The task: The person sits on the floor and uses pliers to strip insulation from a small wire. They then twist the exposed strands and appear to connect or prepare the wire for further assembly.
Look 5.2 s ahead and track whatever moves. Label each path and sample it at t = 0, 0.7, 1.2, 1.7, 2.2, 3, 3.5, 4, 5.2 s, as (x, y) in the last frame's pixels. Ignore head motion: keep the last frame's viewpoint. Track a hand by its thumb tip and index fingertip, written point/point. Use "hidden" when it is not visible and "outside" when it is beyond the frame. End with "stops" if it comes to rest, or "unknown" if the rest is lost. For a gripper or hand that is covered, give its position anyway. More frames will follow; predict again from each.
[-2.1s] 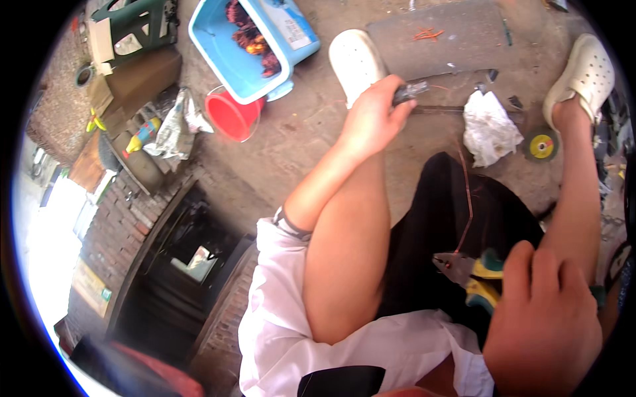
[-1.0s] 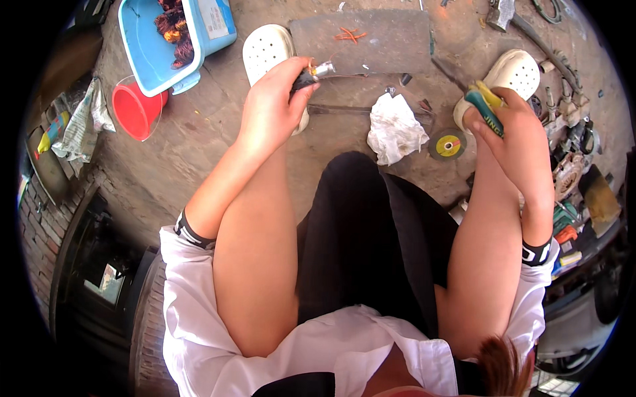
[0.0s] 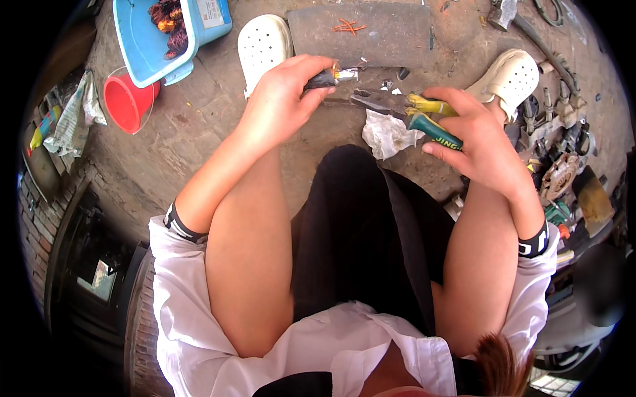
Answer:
green and yellow handled pliers: (411, 113) (402, 112) (403, 131) (382, 159) (385, 145) (414, 188) (426, 172) (431, 191) (394, 134)
small motor armature with copper wire: (329, 77) (326, 78) (332, 94) (313, 122) (319, 117) (336, 166) (312, 127) (309, 159) (319, 113)
left hand: (325, 90)/(332, 66) (330, 94)/(334, 71) (328, 103)/(324, 92) (308, 123)/(312, 118) (321, 128)/(312, 116) (319, 152)/(312, 149) (312, 132)/(295, 132) (295, 144)/(288, 142) (312, 118)/(303, 114)
right hand: (435, 146)/(443, 131) (418, 156)/(427, 141) (414, 165)/(428, 156) (396, 194)/(413, 196) (394, 177)/(416, 185) (427, 221)/(450, 210) (435, 215)/(458, 210) (443, 227)/(464, 210) (412, 172)/(425, 158)

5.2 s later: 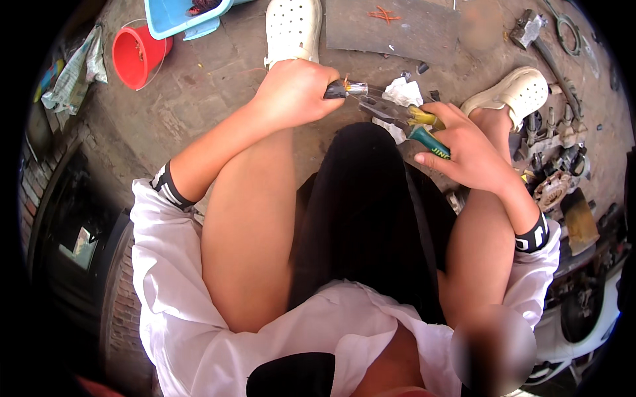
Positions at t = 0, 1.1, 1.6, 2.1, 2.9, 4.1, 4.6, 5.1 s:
green and yellow handled pliers: (410, 121) (400, 146) (405, 152) (416, 115) (458, 75) (492, 65) (471, 90) (448, 98)
small motor armature with copper wire: (340, 89) (341, 106) (342, 111) (324, 77) (358, 86) (368, 102) (366, 96) (357, 89)
left hand: (333, 93)/(324, 88) (330, 111)/(316, 113) (335, 116)/(319, 115) (344, 93)/(324, 98) (366, 110)/(363, 98) (354, 106)/(371, 87) (347, 97)/(372, 84) (342, 88)/(361, 78)
right hand: (423, 160)/(436, 149) (410, 180)/(425, 171) (413, 188)/(432, 182) (424, 157)/(434, 144) (446, 120)/(443, 114) (453, 119)/(450, 108) (449, 144)/(445, 130) (445, 149)/(449, 134)

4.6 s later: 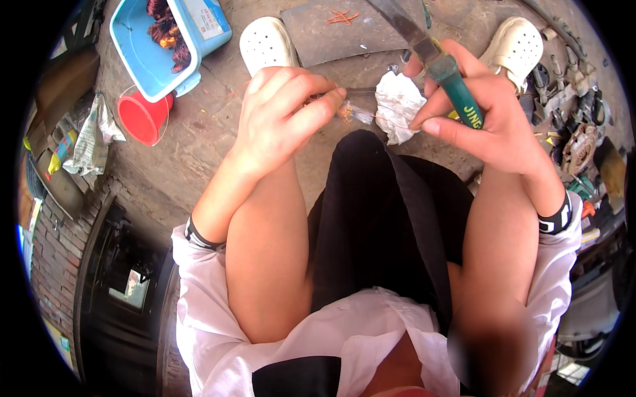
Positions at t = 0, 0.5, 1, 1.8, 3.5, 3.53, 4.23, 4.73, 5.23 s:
green and yellow handled pliers: (440, 66) (421, 83) (411, 130) (401, 127) (536, 183) (540, 188) (548, 139) (455, 128) (405, 118)
small motor armature with copper wire: (340, 108) (331, 103) (314, 95) (327, 102) (263, 115) (258, 119) (226, 111) (288, 100) (314, 117)
left hand: (324, 114)/(338, 95) (320, 106)/(329, 92) (313, 98)/(317, 93) (319, 105)/(319, 90) (272, 105)/(258, 115) (270, 108)/(257, 117) (229, 108)/(222, 111) (293, 107)/(283, 103) (317, 128)/(310, 117)
right hand: (434, 133)/(425, 120) (432, 139)/(435, 121) (434, 175)/(442, 159) (421, 164)/(441, 157) (542, 217)/(549, 204) (543, 222)/(551, 210) (551, 186)/(557, 176) (478, 172)/(487, 152) (433, 147)/(440, 132)

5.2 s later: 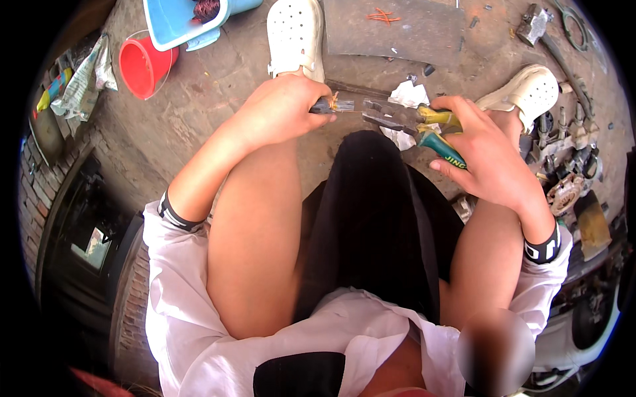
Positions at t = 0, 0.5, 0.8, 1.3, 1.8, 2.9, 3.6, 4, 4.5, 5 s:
green and yellow handled pliers: (420, 129) (410, 140) (407, 151) (404, 148) (424, 188) (565, 174) (526, 141) (547, 116) (483, 118) (404, 149)
small motor armature with copper wire: (327, 105) (335, 104) (341, 106) (338, 100) (321, 142) (176, 112) (231, 97) (291, 88) (309, 104) (320, 128)
left hand: (328, 117)/(323, 105) (336, 119)/(330, 100) (335, 102)/(327, 93) (336, 95)/(321, 93) (319, 123)/(308, 126) (181, 107)/(174, 111) (250, 90)/(230, 100) (301, 87)/(282, 90) (307, 89)/(293, 90) (313, 106)/(306, 106)
right hand: (441, 164)/(450, 151) (431, 173)/(441, 161) (420, 186)/(437, 176) (413, 187)/(434, 183) (436, 227)/(457, 219) (556, 209)/(562, 203) (512, 175)/(520, 183) (530, 151)/(521, 152) (471, 178)/(468, 163) (416, 197)/(428, 180)

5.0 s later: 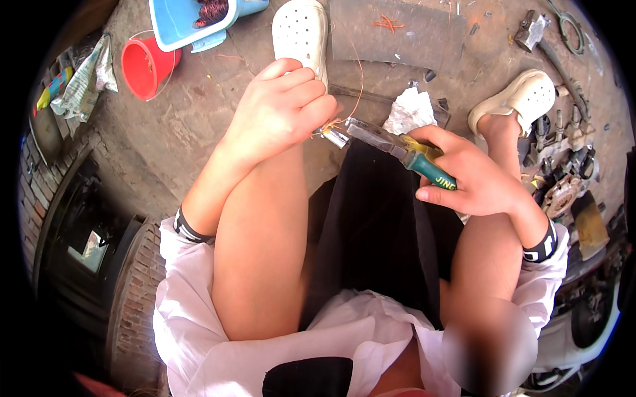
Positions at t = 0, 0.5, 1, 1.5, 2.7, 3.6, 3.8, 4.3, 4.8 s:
green and yellow handled pliers: (408, 153) (408, 168) (414, 175) (451, 128) (423, 112) (414, 114) (409, 120) (404, 128) (405, 135)
small motor armature with copper wire: (328, 132) (332, 148) (332, 148) (322, 106) (328, 94) (336, 104) (336, 103) (339, 105) (336, 108)
left hand: (321, 110)/(315, 109) (328, 126)/(320, 125) (324, 129)/(317, 126) (339, 122)/(311, 125) (344, 123)/(312, 119) (347, 135)/(326, 127) (352, 130)/(321, 128) (353, 129)/(336, 131) (342, 127)/(333, 129)
right hand: (421, 199)/(432, 183) (424, 206)/(440, 192) (429, 209)/(448, 198) (442, 174)/(458, 157) (434, 148)/(429, 111) (435, 140)/(438, 114) (433, 142)/(438, 121) (424, 161)/(435, 142) (422, 174)/(437, 155)

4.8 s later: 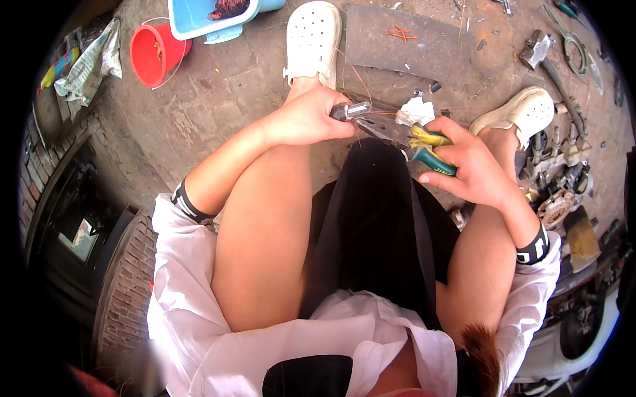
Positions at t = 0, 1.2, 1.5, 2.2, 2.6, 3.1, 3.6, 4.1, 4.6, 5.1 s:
green and yellow handled pliers: (412, 142) (445, 190) (458, 201) (473, 136) (482, 137) (461, 111) (527, 136) stops
small motor armature with copper wire: (346, 111) (331, 132) (324, 140) (339, 123) (333, 89) (353, 81) (383, 97) (402, 100) (420, 115) (416, 107)
left hand: (350, 130)/(341, 131) (327, 119)/(314, 123) (325, 112)/(302, 122) (343, 130)/(330, 112) (355, 105)/(340, 113) (361, 96)/(370, 98) (374, 113)/(390, 84) (374, 106)/(411, 79) (383, 114)/(426, 91) (374, 101)/(419, 86)
right hand: (424, 180)/(439, 163) (449, 214)/(473, 196) (459, 224)/(481, 206) (469, 167)/(476, 158) (473, 176)/(481, 167) (470, 141)/(473, 130) (454, 130)/(453, 107) (434, 111)/(434, 92) (440, 102)/(439, 104) (450, 89)/(444, 99)

